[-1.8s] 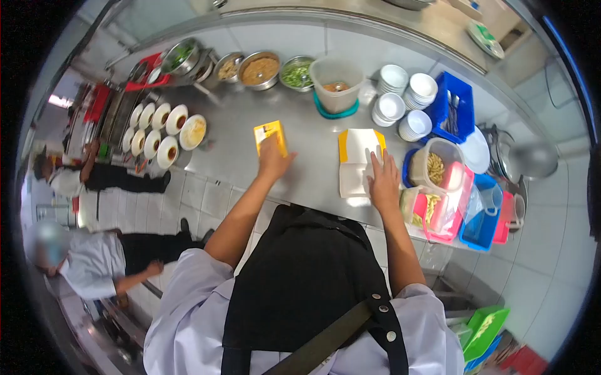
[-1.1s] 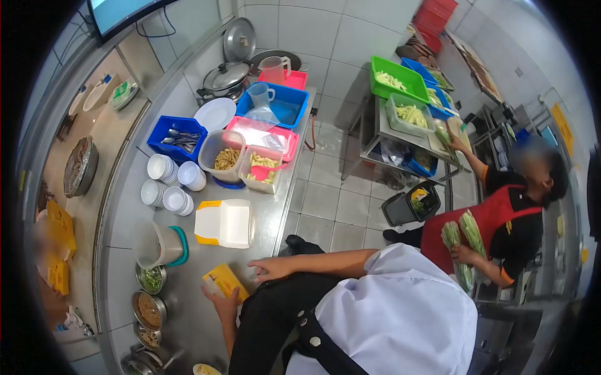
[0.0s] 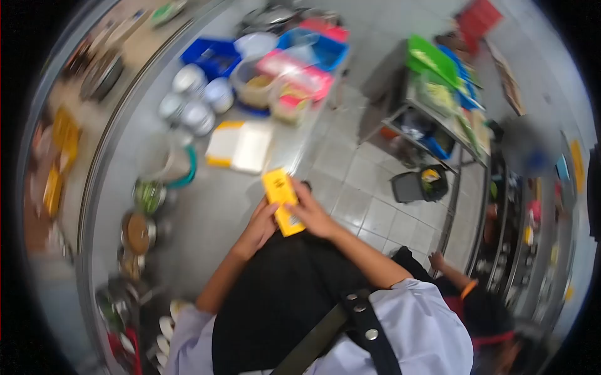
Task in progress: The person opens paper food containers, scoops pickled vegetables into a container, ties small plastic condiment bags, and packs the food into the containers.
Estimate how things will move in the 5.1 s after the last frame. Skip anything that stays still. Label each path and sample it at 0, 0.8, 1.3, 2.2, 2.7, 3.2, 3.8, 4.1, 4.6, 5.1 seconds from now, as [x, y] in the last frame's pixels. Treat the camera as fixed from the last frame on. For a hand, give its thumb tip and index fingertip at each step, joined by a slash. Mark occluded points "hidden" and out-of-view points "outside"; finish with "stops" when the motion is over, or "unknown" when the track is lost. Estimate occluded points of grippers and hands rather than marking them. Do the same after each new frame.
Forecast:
small yellow paper food box: [284, 202] [232, 211] [229, 219] [216, 229] [212, 220] stops
clear plastic liner sheet: hidden hidden hidden hidden [301, 58] [301, 55] [296, 54] [271, 56] [261, 64] [268, 71]
left hand: [276, 203]/[282, 186] [206, 237]/[218, 212] [213, 238]/[191, 218] [209, 237]/[204, 233] [206, 211]/[198, 209] [296, 63]/[288, 59] [276, 46]/[271, 48] [248, 49]/[254, 52] [241, 58]/[235, 60] [234, 66]/[232, 68]
right hand: [285, 205]/[288, 180] [243, 204]/[232, 188] [225, 210]/[232, 210] [210, 223]/[195, 216] [314, 50]/[321, 50] [301, 50]/[302, 54] [299, 39]/[298, 38] [291, 41]/[291, 40] [274, 28]/[273, 29] [262, 51]/[255, 56]

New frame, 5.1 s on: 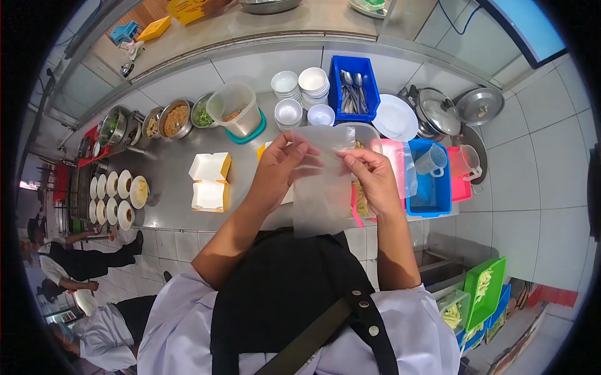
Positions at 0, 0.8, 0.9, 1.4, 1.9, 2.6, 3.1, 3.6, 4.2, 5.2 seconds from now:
clear plastic liner sheet: [322, 183] [314, 170] [313, 169] [308, 168] [242, 200] [215, 198] [212, 197] [221, 200] [207, 200] [209, 196]
clear plastic liner sheet: [409, 172] [409, 172] [409, 172] [409, 172] [409, 172] hidden hidden hidden hidden [398, 187]
left hand: [302, 145]/[307, 141] [310, 147]/[317, 147] [304, 141]/[314, 143] [291, 135]/[298, 133] [199, 182]/[202, 185] [184, 188]/[181, 190] [216, 223]/[215, 197] [213, 224]/[208, 199] [200, 221]/[202, 196] [398, 196]/[398, 168]
right hand: [346, 159]/[338, 154] [318, 178]/[321, 183] [317, 179]/[320, 185] [314, 180]/[318, 182] [255, 185]/[259, 178] [225, 192]/[230, 184] [205, 192]/[206, 182] [216, 202]/[221, 204] [203, 206]/[208, 203] [413, 174]/[413, 179]

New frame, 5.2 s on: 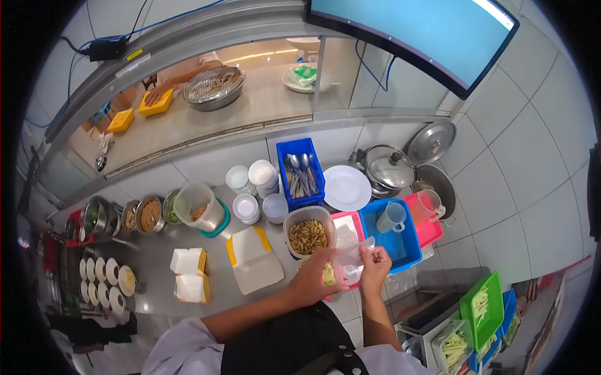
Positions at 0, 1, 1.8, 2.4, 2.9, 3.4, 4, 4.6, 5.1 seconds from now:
clear plastic liner sheet: [353, 260] [324, 275] [337, 272] [273, 274] [257, 284] [254, 274] [261, 272] [262, 269] [273, 276]
pink plastic scoop: [318, 279] [318, 279] [318, 279] [318, 279] hidden hidden hidden [314, 271] [321, 265]
left hand: [345, 276]/[340, 252] [313, 249]/[319, 250] [320, 253]/[323, 252] [240, 259]/[243, 258] [224, 267]/[226, 264] [230, 278]/[224, 276] [278, 287]/[265, 267] [286, 283]/[274, 262] unknown
right hand: [363, 247]/[364, 251] [327, 245]/[326, 248] [341, 251]/[339, 241] [360, 222]/[367, 220] [265, 276]/[267, 270] [265, 258]/[270, 252] [278, 274]/[287, 270] [321, 281]/[328, 279] [331, 273]/[335, 271]

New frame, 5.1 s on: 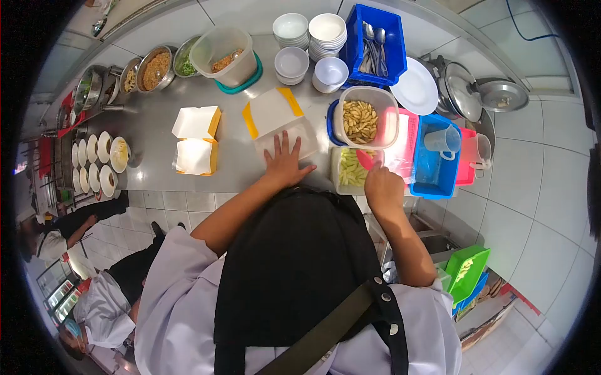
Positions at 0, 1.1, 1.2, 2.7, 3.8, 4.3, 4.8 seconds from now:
pink plastic scoop: [365, 160] [350, 173] [353, 175] [288, 163] [365, 127] [374, 126] [370, 124]
right hand: [376, 175]/[380, 174] [357, 182]/[361, 176] [363, 184]/[366, 177] [305, 181]/[301, 164] [379, 136]/[382, 131] [390, 141]/[391, 133] [388, 141]/[388, 130]

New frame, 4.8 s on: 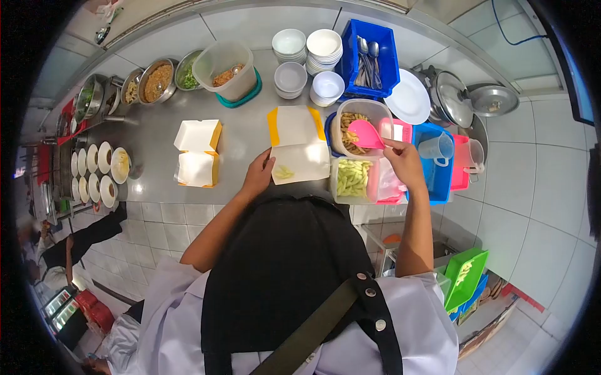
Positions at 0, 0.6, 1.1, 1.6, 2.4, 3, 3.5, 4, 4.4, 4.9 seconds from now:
pink plastic scoop: [366, 135] [295, 168] [393, 137] [383, 162] [352, 180] stops
left hand: [274, 158]/[274, 148] [273, 156]/[274, 149] [261, 155]/[259, 144] [214, 175]/[212, 167] [230, 261]/[225, 265] [198, 305]/[200, 306] [128, 203]/[129, 201] [117, 188]/[117, 179] [119, 196]/[118, 195] [118, 201]/[120, 201]
right hand: [384, 150]/[383, 140] [310, 184]/[306, 167] [405, 162]/[407, 148] [418, 161]/[415, 161] [295, 227]/[301, 231] [235, 283]/[242, 280] [138, 214]/[134, 208] [138, 189]/[140, 183] [132, 193]/[132, 187] [143, 201]/[139, 192]

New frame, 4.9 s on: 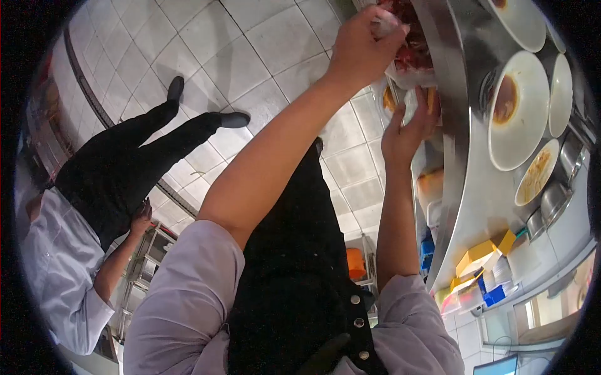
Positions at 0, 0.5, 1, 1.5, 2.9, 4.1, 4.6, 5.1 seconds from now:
small dark red sauce packet: [385, 23] [393, 126] [335, 143] [333, 237] [462, 299] stops
small clear plastic bag: hidden hidden hidden hidden hidden [447, 312] [452, 314] [453, 325]
left hand: [402, 28]/[393, 27] [402, 134]/[394, 126] [345, 146]/[336, 139] [336, 231]/[332, 230] [454, 300]/[458, 299] [459, 309]/[460, 307] [450, 321]/[458, 320] [451, 321]/[451, 317]
right hand: [401, 105]/[421, 90] [423, 217]/[434, 214] [441, 195]/[446, 191] [442, 203]/[448, 199] [433, 312]/[439, 309] [441, 316]/[443, 313] [445, 309]/[446, 307] [456, 331]/[455, 329]

